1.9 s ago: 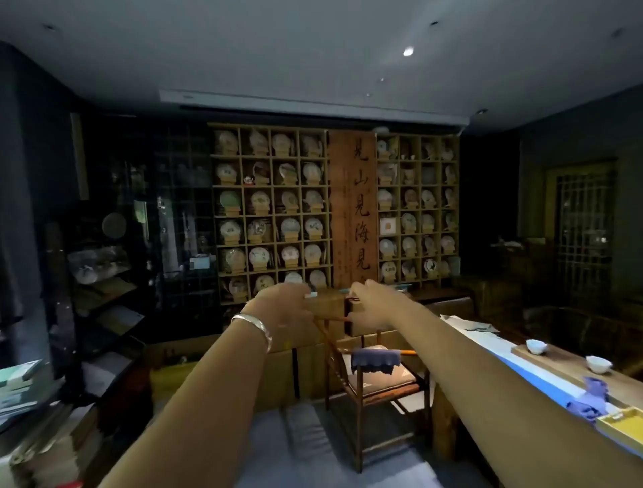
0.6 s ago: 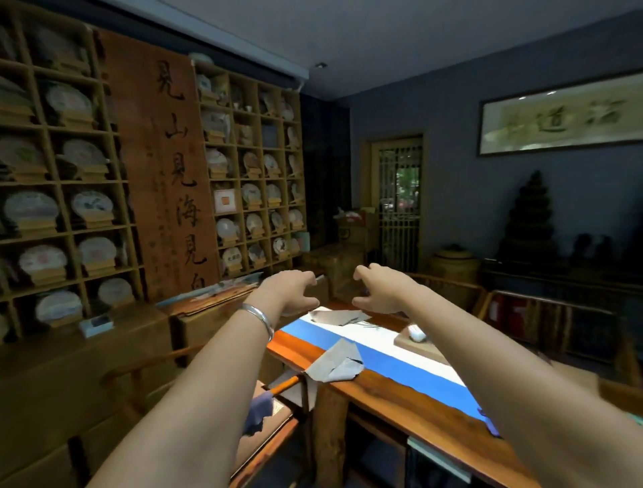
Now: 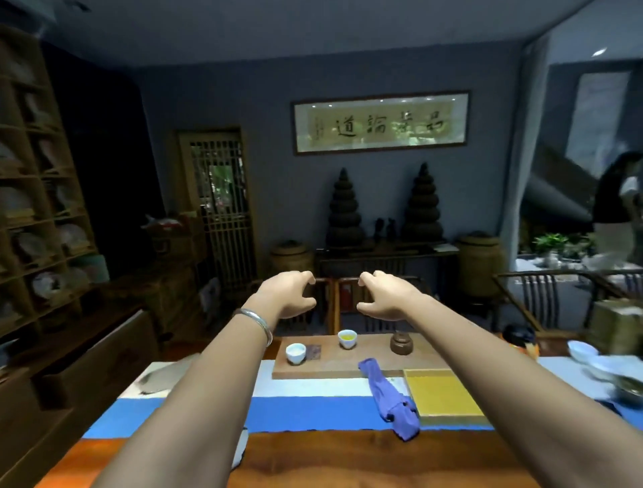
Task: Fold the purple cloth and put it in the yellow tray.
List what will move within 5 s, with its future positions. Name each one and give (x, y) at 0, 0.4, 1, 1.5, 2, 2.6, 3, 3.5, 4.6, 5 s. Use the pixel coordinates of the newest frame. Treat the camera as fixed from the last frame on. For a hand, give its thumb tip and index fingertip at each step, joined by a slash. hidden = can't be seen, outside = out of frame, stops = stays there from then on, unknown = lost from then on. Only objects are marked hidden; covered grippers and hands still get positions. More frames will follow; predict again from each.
purple cloth: (391, 399) (391, 399) (391, 399) (391, 399) (391, 399) (389, 397) (388, 380) (364, 339) (361, 428) (357, 436)
left hand: (314, 299)/(313, 280) (352, 305)/(353, 289) (375, 310)/(375, 303) (378, 350)/(378, 344) (380, 382)/(385, 377) (374, 377)/(374, 378) (356, 363)/(352, 364) (329, 328)/(325, 330) (330, 414)/(327, 416) (327, 407)/(324, 408)
right hand: (356, 304)/(361, 283) (396, 312)/(402, 296) (398, 315)/(398, 304) (395, 364)/(396, 359) (394, 392)/(397, 390) (398, 382)/(397, 382) (408, 365)/(407, 364) (395, 325)/(392, 325) (399, 416)/(400, 424) (398, 423)/(397, 425)

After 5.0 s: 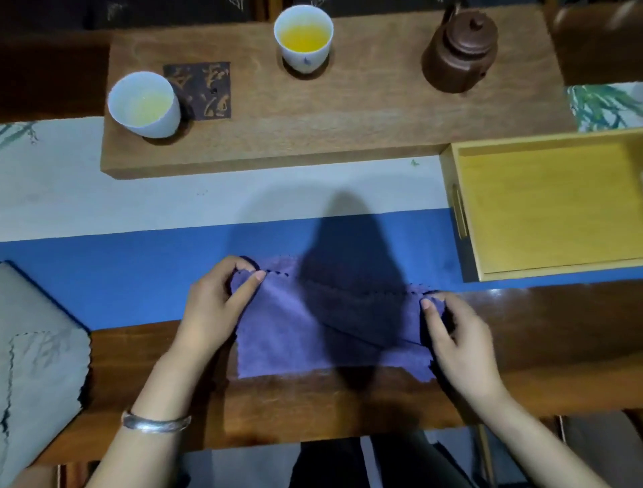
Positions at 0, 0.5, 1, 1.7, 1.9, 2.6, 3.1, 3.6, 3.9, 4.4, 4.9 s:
purple cloth: (334, 322) (334, 318) (330, 305) (331, 256) (331, 256) (335, 255) (335, 259) (344, 293) (340, 288) (341, 292) (343, 294)
left hand: (260, 274)/(254, 279) (258, 274)/(254, 274) (251, 256)/(248, 262) (234, 244)/(232, 234) (248, 301)/(242, 289) (241, 299)/(242, 294) (244, 304)/(239, 296) (240, 332)/(246, 324) (286, 357)/(283, 317) (249, 361)/(254, 333) (250, 347)/(251, 341)
right hand: (429, 304)/(424, 308) (424, 295)/(425, 290) (420, 278)/(420, 280) (429, 244)/(435, 227) (426, 305)/(436, 283) (431, 280)/(437, 290) (428, 280)/(434, 304) (445, 316)/(454, 348) (435, 267)/(449, 291) (449, 329)/(443, 324) (442, 343)/(441, 333)

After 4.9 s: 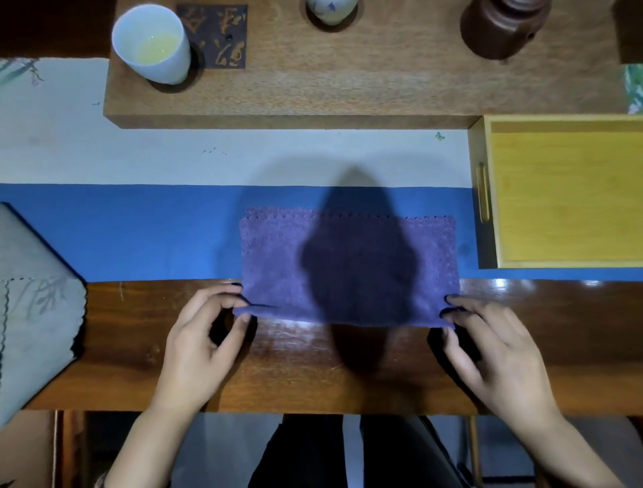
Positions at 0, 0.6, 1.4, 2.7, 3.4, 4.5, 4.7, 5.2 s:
purple cloth: (349, 269) (350, 261) (347, 270) (406, 243) (416, 263) outside outside outside
left hand: (247, 313)/(248, 308) (239, 231)/(241, 233) (222, 262)/(213, 258) (441, 286)/(432, 267) (393, 264)/(361, 253) (630, 199)/(613, 196) outside/(636, 183) (637, 149)/(627, 154)
right hand: (450, 329)/(449, 318) (461, 250)/(460, 247) (458, 263)/(460, 246) (435, 242)/(412, 257) (454, 270)/(464, 281) outside outside outside

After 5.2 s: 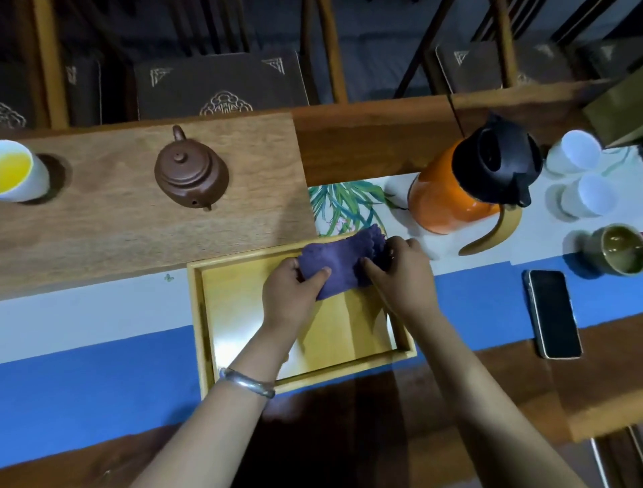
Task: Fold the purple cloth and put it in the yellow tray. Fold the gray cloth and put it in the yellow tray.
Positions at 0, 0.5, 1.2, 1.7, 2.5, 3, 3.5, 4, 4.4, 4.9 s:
left hand: (325, 267)/(316, 274) (317, 259)/(302, 275) (191, 319)/(180, 311) outside outside outside outside outside outside outside
right hand: (365, 258)/(383, 257) (371, 253)/(388, 260) (295, 308)/(300, 302) outside outside outside outside outside outside outside

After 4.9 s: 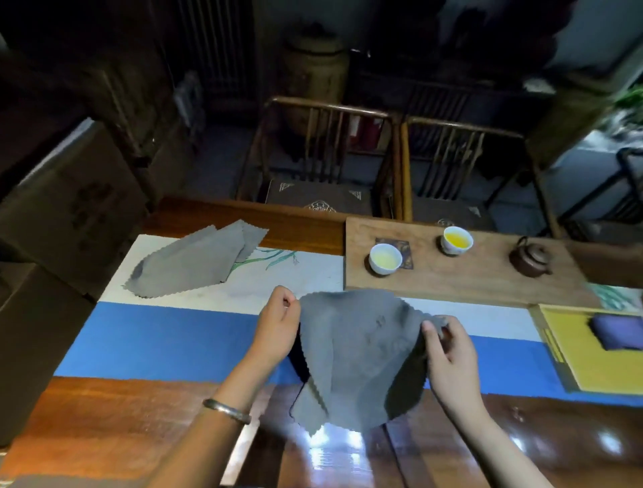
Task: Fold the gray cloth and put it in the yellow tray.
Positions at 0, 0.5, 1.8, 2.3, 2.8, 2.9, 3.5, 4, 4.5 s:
gray cloth: (357, 357) (528, 322) (522, 403) (499, 395) (487, 396) (488, 395) (497, 395) (496, 396) (510, 418)
left hand: (294, 301)/(295, 309) (422, 261)/(429, 267) (443, 375)/(443, 385) (434, 344)/(427, 347) (428, 342)/(418, 346) (424, 344)/(413, 347) (448, 421)/(443, 401) (428, 417)/(431, 409) (440, 453)/(439, 427)
right hand: (425, 323)/(427, 338) (641, 305)/outside (595, 413)/(615, 431) (570, 384)/(575, 397) (569, 395)/(567, 402) (565, 389)/(571, 407) (574, 455)/(571, 441) (592, 462)/(569, 440) outside

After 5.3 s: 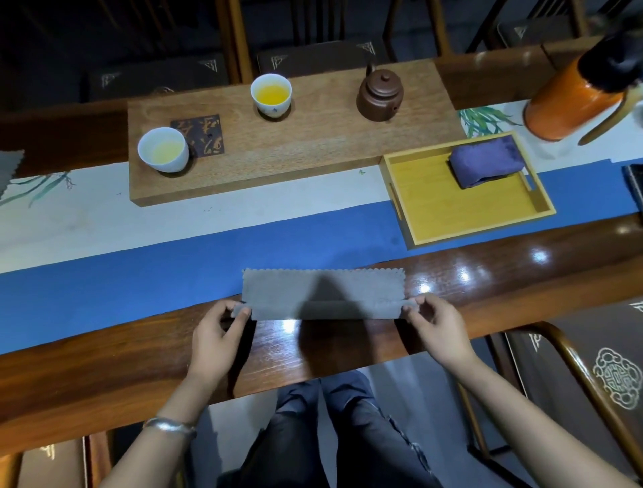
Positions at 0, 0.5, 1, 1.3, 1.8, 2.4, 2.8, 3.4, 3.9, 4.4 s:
gray cloth: (323, 295) (324, 288) (323, 284) (321, 285) (320, 283) (327, 277) (362, 268) (369, 284) (369, 289) (379, 284)
left hand: (246, 310)/(246, 316) (251, 272)/(247, 284) (255, 266)/(247, 277) (234, 278)/(235, 285) (252, 292)/(252, 306) (304, 257)/(292, 255) (367, 283)/(357, 266) (331, 272)/(326, 272) (357, 289)/(343, 284) (359, 278)/(355, 274)
right hand: (407, 307)/(406, 311) (399, 270)/(401, 275) (396, 264)/(403, 272) (403, 274)/(413, 278) (367, 289)/(364, 288) (348, 267)/(340, 278) (363, 251)/(360, 269) (400, 285)/(412, 293) (396, 290)/(411, 292) (405, 292)/(396, 295)

